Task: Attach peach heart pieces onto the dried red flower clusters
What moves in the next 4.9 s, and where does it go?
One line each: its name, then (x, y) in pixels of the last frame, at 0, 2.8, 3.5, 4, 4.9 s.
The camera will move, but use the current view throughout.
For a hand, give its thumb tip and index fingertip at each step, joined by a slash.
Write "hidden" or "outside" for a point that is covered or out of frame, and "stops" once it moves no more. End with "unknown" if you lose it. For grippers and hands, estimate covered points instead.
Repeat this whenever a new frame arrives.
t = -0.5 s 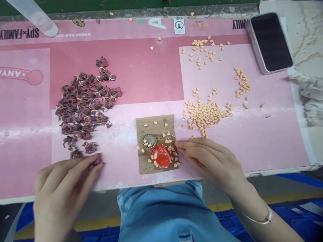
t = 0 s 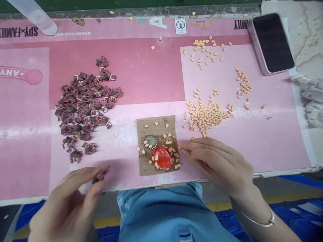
translucent glue bottle: (34, 15) (118, 197) (160, 208) (117, 200) (142, 205)
left hand: (102, 172)/(98, 165) (126, 193)/(120, 172) (132, 178)/(150, 174) (111, 166)/(103, 152) (136, 181)/(141, 175)
right hand: (189, 153)/(182, 161) (263, 134)/(276, 137) (260, 140)/(275, 143) (255, 139)/(272, 142) (253, 138)/(267, 140)

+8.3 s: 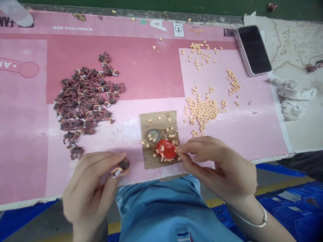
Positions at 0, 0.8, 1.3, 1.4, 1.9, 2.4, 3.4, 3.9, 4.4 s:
dark red flower cluster: hidden (155, 182) (156, 185) (157, 186) (157, 189) (157, 198) (153, 177) (161, 84) outside
peach heart piece: (176, 150) (174, 173) (166, 175) (167, 176) (176, 179) (190, 195) (179, 166) hidden hidden
right hand: (183, 151)/(188, 168) (178, 165)/(206, 200) (172, 168)/(196, 190) (174, 173)/(193, 194) (178, 182)/(211, 190) (183, 203)/(208, 176) (203, 191)/(228, 198) (210, 139)/(213, 141) (217, 134)/(217, 139)

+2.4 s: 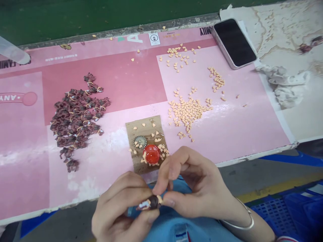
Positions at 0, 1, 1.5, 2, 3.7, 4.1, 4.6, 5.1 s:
dark red flower cluster: (150, 203) (136, 184) (162, 118) outside stops
peach heart piece: (160, 199) (153, 172) hidden hidden hidden hidden hidden hidden
peach heart piece: hidden hidden hidden hidden (155, 156) (126, 193) (127, 199) hidden
left hand: (158, 210)/(154, 199) (141, 178)/(146, 173) unknown
right hand: (153, 207)/(173, 180) (172, 195)/(178, 201) (196, 140)/(198, 142) (202, 134)/(200, 139) (164, 160)/(157, 175) unknown

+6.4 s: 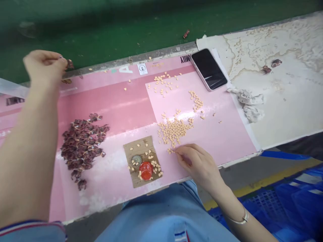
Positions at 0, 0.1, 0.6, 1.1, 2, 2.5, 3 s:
dark red flower cluster: (69, 65) (73, 64) (68, 73) stops
dark red flower cluster: (94, 118) (94, 118) (94, 118) (97, 118) (113, 210) (120, 205) (121, 207)
peach heart piece: hidden hidden (164, 159) (149, 177) (139, 194) (134, 200) hidden
left hand: (69, 60)/(66, 61) (61, 52)/(67, 58) (99, 128)/(98, 122) (97, 122)/(103, 116) (120, 205)/(128, 196) (121, 207)/(132, 196) (125, 207)/(130, 200)
right hand: (182, 152)/(175, 154) (181, 153)/(174, 156) (169, 157)/(170, 163) (156, 173)/(155, 188) (145, 190)/(156, 212) (138, 196)/(154, 223) unknown

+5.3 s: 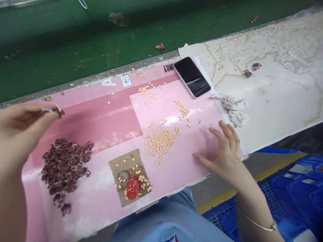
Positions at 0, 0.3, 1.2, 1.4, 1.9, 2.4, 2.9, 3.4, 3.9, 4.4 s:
dark red flower cluster: hidden (70, 59) (84, 78) stops
dark red flower cluster: hidden hidden hidden hidden hidden hidden outside (91, 226) (81, 241) outside
peach heart piece: hidden hidden hidden (188, 132) (143, 187) (135, 196) (132, 195) (131, 196) (136, 194) outside
right hand: (194, 150)/(206, 129) (203, 126)/(202, 122) (193, 132)/(194, 130) (192, 132)/(192, 133) (151, 181)/(145, 190) (142, 195)/(132, 210) (137, 193)/(143, 207) (138, 191)/(133, 205) (141, 194)/(149, 230) (102, 227)/outside

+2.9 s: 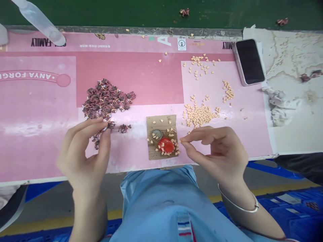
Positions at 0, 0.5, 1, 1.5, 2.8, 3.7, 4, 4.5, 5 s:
dark red flower cluster: (110, 126) (147, 148) (148, 151) (152, 157) outside outside stops
peach heart piece: (180, 141) (174, 143) (195, 135) (159, 156) hidden hidden hidden hidden hidden
brown cardboard square with bottle caps: (163, 137) (163, 137) (163, 137) (163, 137) (160, 137) (162, 132) (161, 128) (161, 125) (161, 125)
left hand: (107, 132)/(110, 125) (147, 148)/(146, 144) (145, 148)/(142, 140) (150, 153)/(146, 149) outside (159, 153)/(153, 124) (153, 147)/(147, 119) (134, 137)/(128, 115) (123, 132)/(122, 118)
right hand: (184, 141)/(199, 148) (180, 143)/(181, 149) (197, 138)/(212, 163) (163, 150)/(181, 173) (176, 113)/(173, 110) (175, 105)/(171, 105) (177, 104)/(173, 104) (199, 109)/(203, 111) (199, 133)/(197, 137)

